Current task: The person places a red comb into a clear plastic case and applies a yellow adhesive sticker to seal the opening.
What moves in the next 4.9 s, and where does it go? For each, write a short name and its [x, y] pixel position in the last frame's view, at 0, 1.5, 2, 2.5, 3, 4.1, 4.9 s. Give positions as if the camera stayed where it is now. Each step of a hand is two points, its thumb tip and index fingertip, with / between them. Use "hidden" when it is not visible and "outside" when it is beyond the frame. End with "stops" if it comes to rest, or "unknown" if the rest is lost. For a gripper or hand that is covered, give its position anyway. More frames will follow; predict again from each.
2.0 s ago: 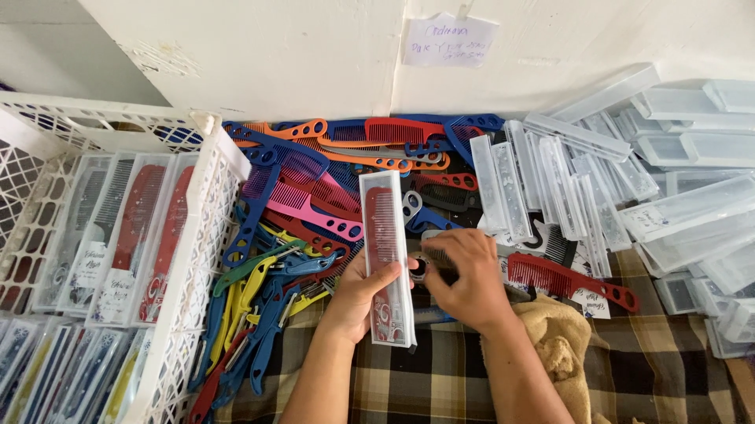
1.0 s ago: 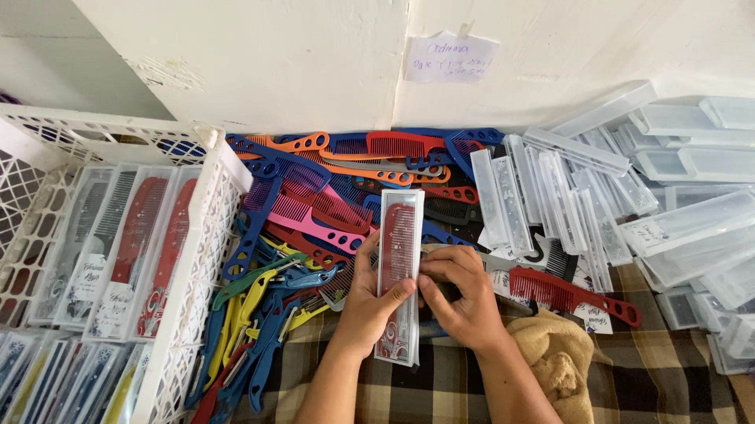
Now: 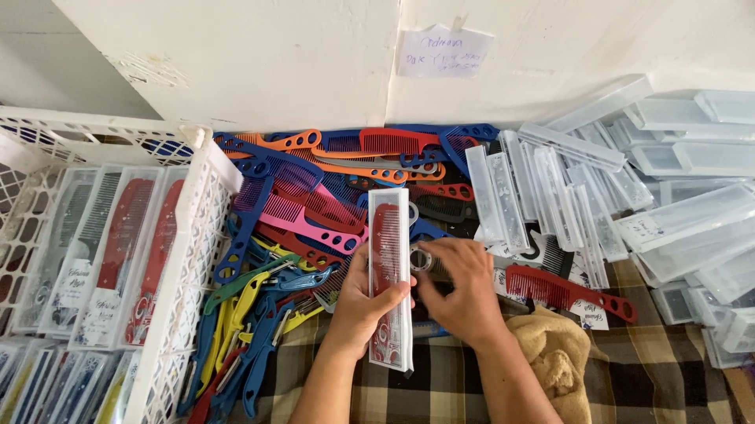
clear plastic case with red comb: [389, 279] [408, 287] stops
small yellow tape roll: [420, 259] [412, 266] [417, 269] [425, 274] [413, 271] [412, 276] [413, 262]
left hand: [408, 286]/[390, 246] [406, 277]/[408, 260] [411, 282]/[417, 263] [414, 282]/[420, 273] [416, 285]/[415, 258] stops
right hand: [421, 275]/[418, 249] [423, 269]/[423, 251] [422, 271]/[420, 251] [427, 269]/[423, 247] [429, 283]/[418, 274] [421, 287]/[414, 274] [420, 280]/[412, 265]

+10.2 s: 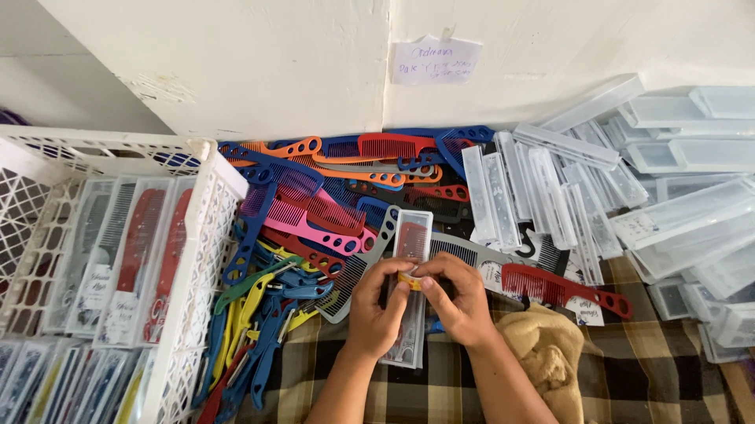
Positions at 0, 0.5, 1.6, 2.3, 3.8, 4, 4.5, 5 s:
small yellow tape roll: [412, 281] [413, 257] [417, 239] [424, 237] [420, 234] [418, 235] [416, 232] [430, 234]
left hand: [407, 283]/[414, 271] [409, 253]/[416, 254] [406, 230]/[419, 233] [410, 228]/[423, 236] [412, 237]/[417, 234] [410, 237]/[412, 237] [411, 235]/[415, 233] [419, 242]/[425, 239]
right hand: [423, 279]/[415, 279] [419, 253]/[413, 258] [430, 241]/[422, 243] [435, 236]/[424, 242] [423, 239]/[421, 235] [427, 232]/[418, 225] [427, 236]/[420, 225] [427, 232]/[424, 220]

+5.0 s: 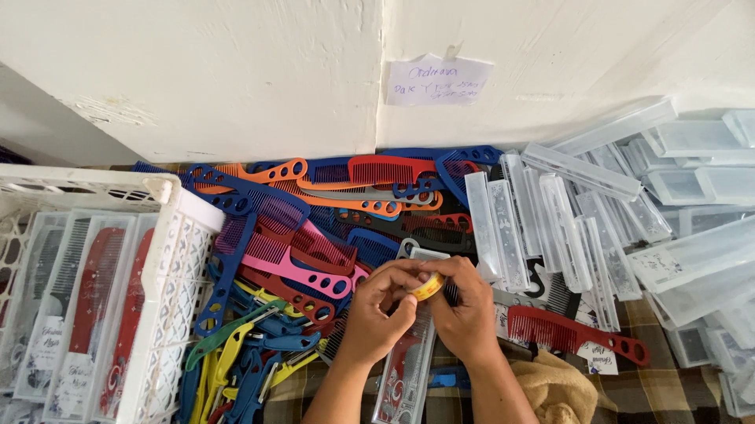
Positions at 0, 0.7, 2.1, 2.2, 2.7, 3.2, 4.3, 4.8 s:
small yellow tape roll: [427, 285] [409, 280] [419, 284] [420, 284] [413, 274] [419, 280] [411, 277] [422, 287]
left hand: [415, 296]/[422, 292] [410, 294]/[410, 263] [414, 298]/[416, 293] [414, 299]/[417, 294] [415, 290]/[403, 262] [424, 301]/[420, 264] [410, 287]/[406, 276] [415, 294]/[419, 285]
right hand: [424, 280]/[421, 268] [426, 290]/[419, 270] [417, 282]/[421, 274] [417, 282]/[420, 274] [428, 287]/[425, 270] [426, 287]/[422, 300] [422, 279]/[418, 262] [422, 279]/[418, 266]

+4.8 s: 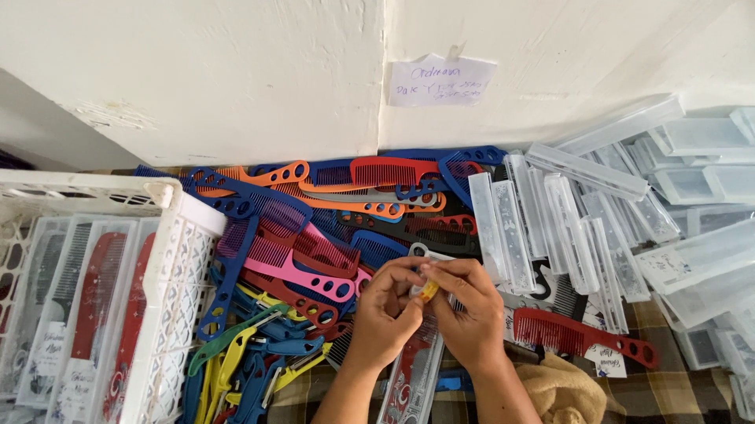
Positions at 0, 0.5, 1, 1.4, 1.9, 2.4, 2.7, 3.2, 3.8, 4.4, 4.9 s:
left hand: [420, 297]/[423, 287] [417, 300]/[420, 294] [421, 301]/[420, 290] [425, 297]/[429, 272] [422, 294]/[416, 286] [424, 296]/[429, 283] [421, 295]/[429, 285] [419, 299]/[428, 292] [417, 300]/[428, 296] [383, 288]/[385, 300] [431, 296]/[431, 292]
right hand: [427, 281]/[422, 268] [426, 284]/[428, 273] [424, 288]/[417, 282] [431, 282]/[434, 273] [425, 281]/[422, 271] [433, 281]/[443, 277] [428, 285]/[441, 282] [430, 284]/[430, 283] [426, 291]/[433, 288] [437, 284]/[443, 281] [434, 283]/[435, 281]

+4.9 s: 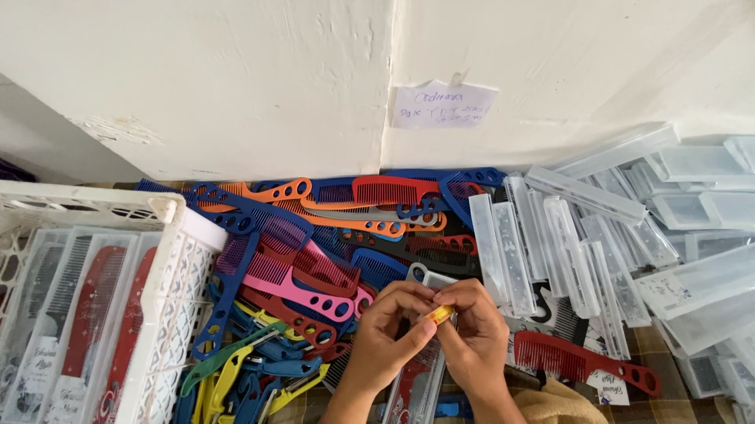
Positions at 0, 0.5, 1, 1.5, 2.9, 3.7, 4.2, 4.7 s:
left hand: [432, 319]/[432, 315] [425, 322]/[431, 319] [419, 324]/[424, 319] [414, 324]/[415, 326] stops
right hand: [434, 306]/[436, 304] [436, 308]/[437, 307] [430, 309]/[433, 308] [424, 315]/[429, 312] stops

